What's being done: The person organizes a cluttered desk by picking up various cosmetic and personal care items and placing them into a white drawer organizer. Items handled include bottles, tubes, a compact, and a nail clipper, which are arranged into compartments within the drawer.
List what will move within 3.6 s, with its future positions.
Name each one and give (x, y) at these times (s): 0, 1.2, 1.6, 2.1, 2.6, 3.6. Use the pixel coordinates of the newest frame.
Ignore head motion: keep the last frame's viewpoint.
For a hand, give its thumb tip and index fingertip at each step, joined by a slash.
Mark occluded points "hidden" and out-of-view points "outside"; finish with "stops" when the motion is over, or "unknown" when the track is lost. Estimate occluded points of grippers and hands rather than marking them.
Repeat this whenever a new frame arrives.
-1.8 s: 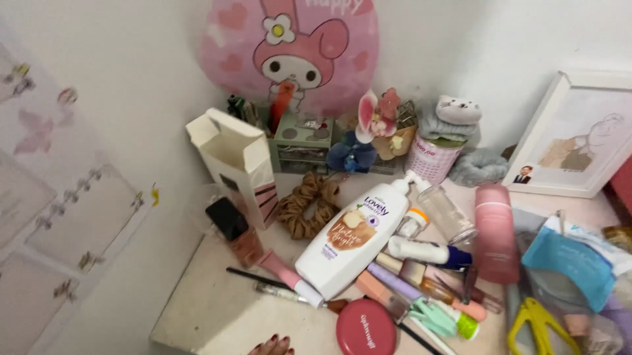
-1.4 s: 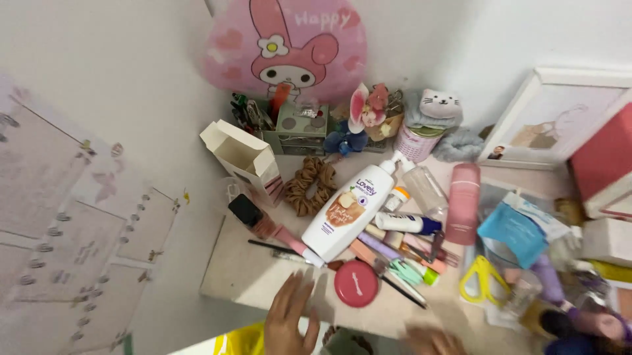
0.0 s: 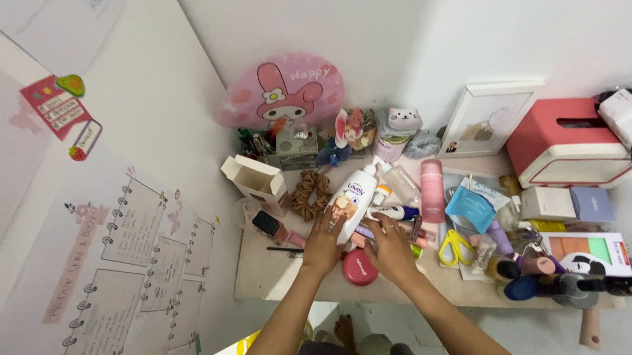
left hand: (342, 247)/(343, 217) (336, 249)/(341, 218) (337, 249)/(342, 217) (330, 268)/(331, 243) (334, 290)/(322, 266) (336, 279)/(330, 265)
right hand: (369, 244)/(363, 224) (370, 234)/(364, 214) (381, 243)/(378, 221) (403, 267)/(401, 246) (374, 300)/(376, 283) (361, 301)/(372, 284)

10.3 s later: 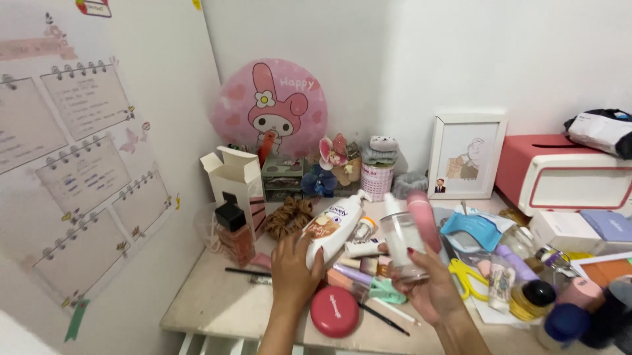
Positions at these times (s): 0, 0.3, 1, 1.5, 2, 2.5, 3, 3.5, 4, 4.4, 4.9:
clear dropper bottle: (403, 242) (374, 289) outside outside outside outside outside outside outside outside outside
left hand: (319, 252)/(311, 234) (304, 264)/(307, 250) outside/(335, 347) outside outside outside outside outside outside outside outside
right hand: (408, 254)/(396, 235) (387, 295)/(384, 256) outside/(361, 347) outside/(355, 353) outside outside outside outside outside outside outside

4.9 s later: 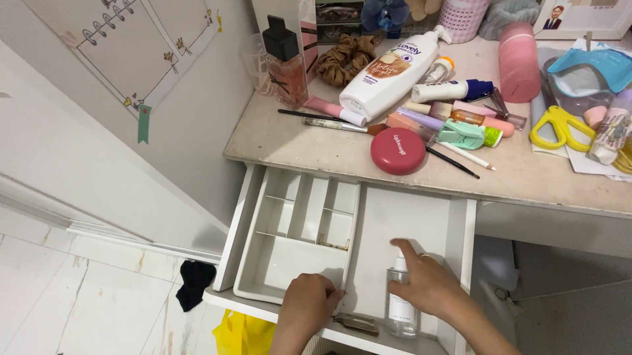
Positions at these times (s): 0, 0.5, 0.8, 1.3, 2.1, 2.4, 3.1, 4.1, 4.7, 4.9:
clear dropper bottle: (401, 301) (427, 322) (442, 346) stops
tall pink bottle: (518, 62) (518, 62) (518, 62) (518, 62) (518, 62) (518, 62) (518, 47) (426, 136) (393, 277) (391, 288)
metal nail clipper: (355, 323) (355, 323) (355, 323) (341, 319) hidden hidden hidden hidden (355, 343) (355, 343)
left hand: (341, 293)/(328, 309) (340, 288)/(326, 308) (321, 306)/(325, 291) (315, 309)/(316, 301) (314, 295)/(313, 289) unknown
right hand: (392, 286)/(390, 248) (416, 295)/(425, 282) (393, 330)/(365, 320) (363, 323)/(335, 316) (404, 285)/(381, 276) (501, 196)/(485, 176) (526, 61)/(535, 44) (427, 204)/(442, 135) (395, 314)/(396, 255) (390, 322)/(388, 274)

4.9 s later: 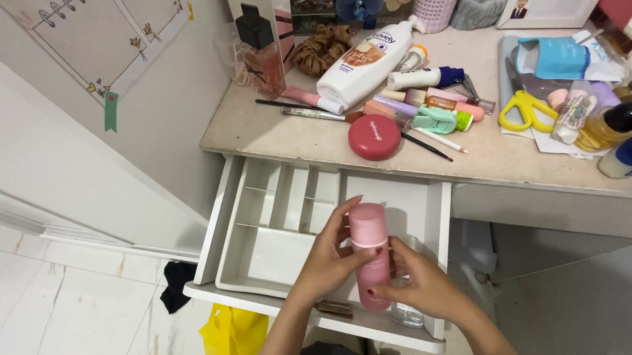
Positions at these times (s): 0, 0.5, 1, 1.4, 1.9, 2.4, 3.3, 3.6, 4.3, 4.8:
tall pink bottle: (370, 256) (380, 263) (387, 242) (369, 243) (366, 225) (390, 211) (418, 206) (417, 206) (405, 205) (413, 210)
white Lovely lotion pump bottle: (364, 65) (364, 65) (364, 65) (364, 65) (364, 65) (364, 65) (364, 65) (364, 65) (356, 60) (355, 57)
left hand: (377, 252)/(362, 200) (387, 255)/(378, 218) (389, 259)/(381, 210) (374, 243)/(363, 200) (364, 239)/(362, 202) (396, 193)/(375, 172) (418, 238)/(404, 195) (383, 230)/(379, 207) (393, 223)/(385, 192) (403, 217)/(401, 188)
right hand: (371, 290)/(368, 247) (393, 268)/(389, 242) (392, 257)/(386, 236) (392, 257)/(385, 235) (392, 254)/(386, 236) (439, 237)/(430, 225) (435, 250)/(424, 236) (433, 195)/(426, 181) (346, 54)/(387, 36) (342, 54)/(383, 43)

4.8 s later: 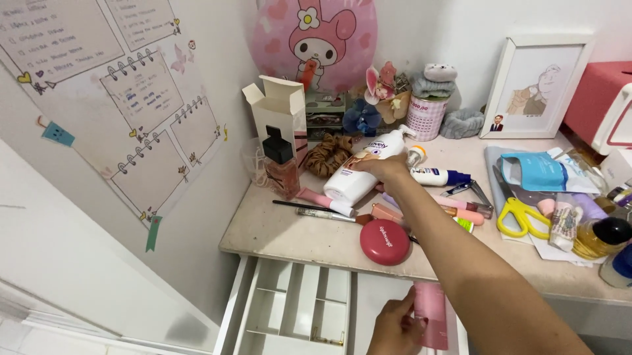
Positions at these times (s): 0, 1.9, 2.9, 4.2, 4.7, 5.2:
white Lovely lotion pump bottle: (364, 168) outside (390, 351) (394, 329) stops
left hand: (420, 320)/(415, 287) outside outside/(371, 322) unknown
right hand: (353, 166)/(387, 156) outside outside/(396, 343) (488, 225)/(482, 210) (448, 184)/(438, 168) (459, 182)/(445, 166)

